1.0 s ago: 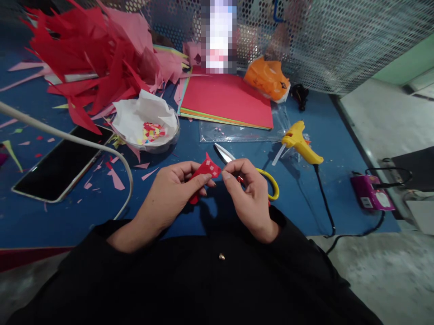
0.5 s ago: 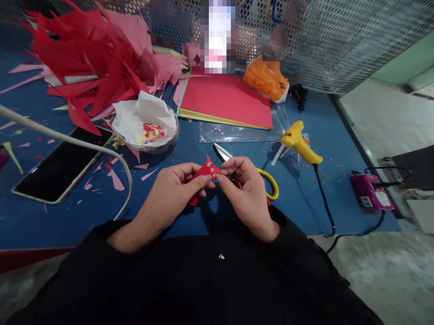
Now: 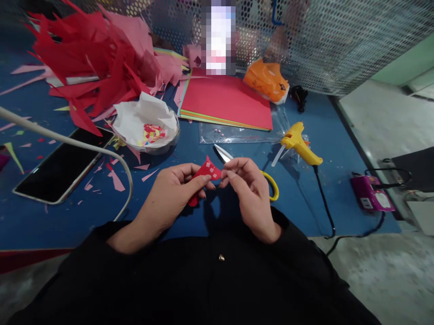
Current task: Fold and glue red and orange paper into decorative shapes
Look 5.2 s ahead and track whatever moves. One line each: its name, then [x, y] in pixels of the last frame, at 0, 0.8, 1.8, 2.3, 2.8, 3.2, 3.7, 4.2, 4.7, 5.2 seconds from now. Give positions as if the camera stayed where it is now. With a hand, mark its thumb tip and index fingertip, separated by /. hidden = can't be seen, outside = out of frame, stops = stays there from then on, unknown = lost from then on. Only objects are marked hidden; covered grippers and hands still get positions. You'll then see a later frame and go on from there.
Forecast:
red paper cutout with pink dots: [205, 175] [219, 157] [192, 148] [210, 165] [212, 170] [198, 164] [205, 162] stops
yellow hot glue gun: [298, 143] [298, 143] [298, 143] [293, 139] [308, 159] [242, 194] [234, 194] stops
left hand: [215, 174]/[212, 183] [202, 159]/[189, 155] [187, 152]/[184, 149] [201, 158]/[198, 163] [202, 160]/[199, 161] stops
right hand: [227, 171]/[227, 168] [243, 157]/[249, 157] [270, 162]/[264, 165] [293, 152]/[291, 146] [286, 170]/[276, 161] [225, 198]/[227, 191] [222, 196]/[227, 195] [223, 195]/[229, 196] stops

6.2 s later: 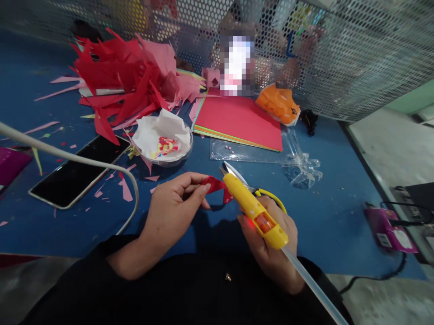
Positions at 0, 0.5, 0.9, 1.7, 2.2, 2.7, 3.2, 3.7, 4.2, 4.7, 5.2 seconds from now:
red paper cutout with pink dots: [216, 186] [222, 187] [223, 186] [223, 191] [222, 191] [223, 191] [223, 191] [224, 191] [225, 192] [215, 193] [207, 176]
yellow hot glue gun: [254, 210] [294, 188] [306, 164] [311, 169] stops
left hand: [213, 183]/[214, 183] [214, 181]/[210, 182] [213, 180]/[207, 179] [213, 182]/[212, 183] [213, 185]/[215, 187] [213, 185]/[215, 187] [212, 184]/[212, 185] [215, 184]/[214, 183] [215, 183]/[212, 182] [210, 181]/[207, 176] [224, 193]/[225, 193]
right hand: [241, 214]/[244, 210] [284, 196]/[281, 187] [308, 176]/[309, 163] [279, 152]/[270, 152] [231, 146]/[232, 151] [230, 147]/[233, 154] [237, 142]/[234, 145] [239, 170]/[240, 173] [261, 176]/[264, 179] [253, 173]/[253, 180] [225, 192]/[234, 197]

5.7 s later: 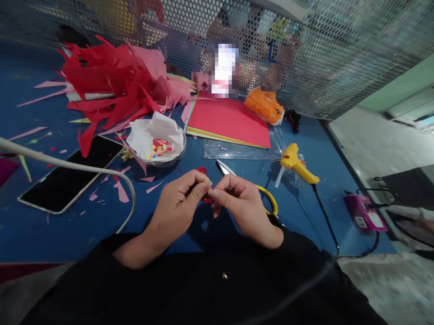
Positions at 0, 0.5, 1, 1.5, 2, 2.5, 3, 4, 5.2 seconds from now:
left hand: [208, 180]/[210, 195] [208, 185]/[210, 200] [164, 174]/[145, 155] [197, 182]/[198, 182] [199, 181]/[199, 181] [208, 181]/[209, 181] [209, 186]/[213, 190] [211, 185]/[215, 183] [216, 187]/[215, 192]
right hand: [208, 191]/[218, 198] [212, 195]/[220, 202] [231, 148]/[229, 151] [225, 146]/[227, 154] [231, 143]/[229, 147] [229, 153]/[226, 155] [226, 146]/[226, 151] [218, 180]/[217, 180] [220, 187]/[213, 191]

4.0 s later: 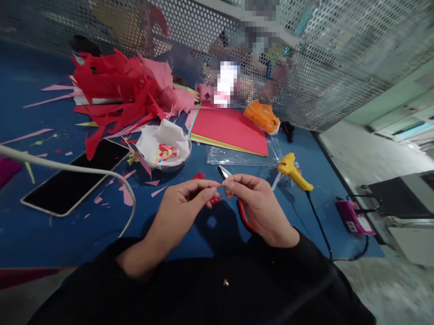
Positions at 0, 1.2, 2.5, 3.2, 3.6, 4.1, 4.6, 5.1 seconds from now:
red paper cutout with pink dots: [205, 188] [205, 188] [205, 188] [205, 188] [205, 188] [205, 188] [208, 189] [223, 199]
left hand: [219, 189]/[221, 187] [222, 190]/[221, 196] [218, 193]/[222, 195] [217, 194]/[221, 196] [219, 193]/[224, 194] [192, 182]/[195, 174] [200, 182]/[196, 179] [196, 183]/[200, 181]
right hand: [225, 183]/[224, 184] [226, 190]/[219, 194] [225, 193]/[223, 195] [225, 193]/[223, 197] [226, 191]/[225, 195] [229, 188]/[228, 191] stops

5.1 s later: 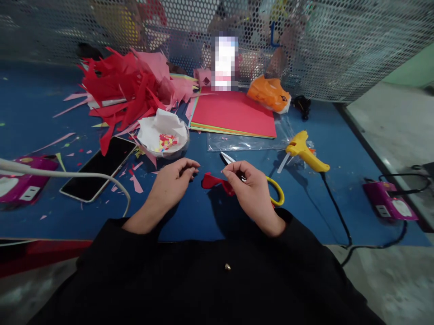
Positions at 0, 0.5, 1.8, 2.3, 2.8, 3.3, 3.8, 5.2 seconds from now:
red paper cutout with pink dots: [215, 182] [206, 179] [207, 185] [204, 186] [204, 186] [205, 186] [206, 186] [203, 193]
left hand: [195, 170]/[200, 168] [203, 185]/[203, 176] [210, 186]/[207, 182] [208, 186]/[206, 182] [207, 187]/[207, 185] [207, 187]/[207, 184] [207, 185]/[204, 184] [205, 178]/[199, 190]
right hand: [225, 171]/[224, 175] [214, 182]/[211, 186] [214, 179]/[213, 185] [211, 180]/[209, 185] [211, 180]/[209, 185] [211, 181]/[210, 183] [217, 177]/[212, 169] [212, 183]/[211, 184]

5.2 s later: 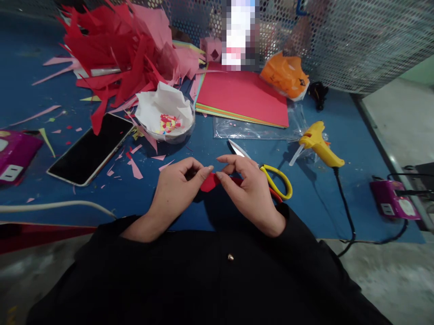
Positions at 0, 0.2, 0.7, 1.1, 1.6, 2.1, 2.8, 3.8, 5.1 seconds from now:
red paper cutout with pink dots: [210, 182] [209, 183] [208, 183] [209, 183] [210, 182] [210, 184] [214, 179] [218, 176] [231, 162]
left hand: [212, 166]/[205, 179] [211, 167]/[203, 182] [208, 162]/[199, 183] [204, 159]/[200, 177] [210, 167]/[208, 176] [203, 162]/[199, 179] [200, 158]/[198, 162] [147, 141]/[148, 144] [220, 161]/[217, 169]
right hand: [219, 172]/[219, 174] [219, 173]/[217, 172] [219, 173]/[215, 168] [220, 173]/[218, 172] [222, 172]/[224, 177] [220, 174]/[217, 166] [227, 170]/[227, 175] [231, 166]/[228, 156] [322, 144]/[325, 129]

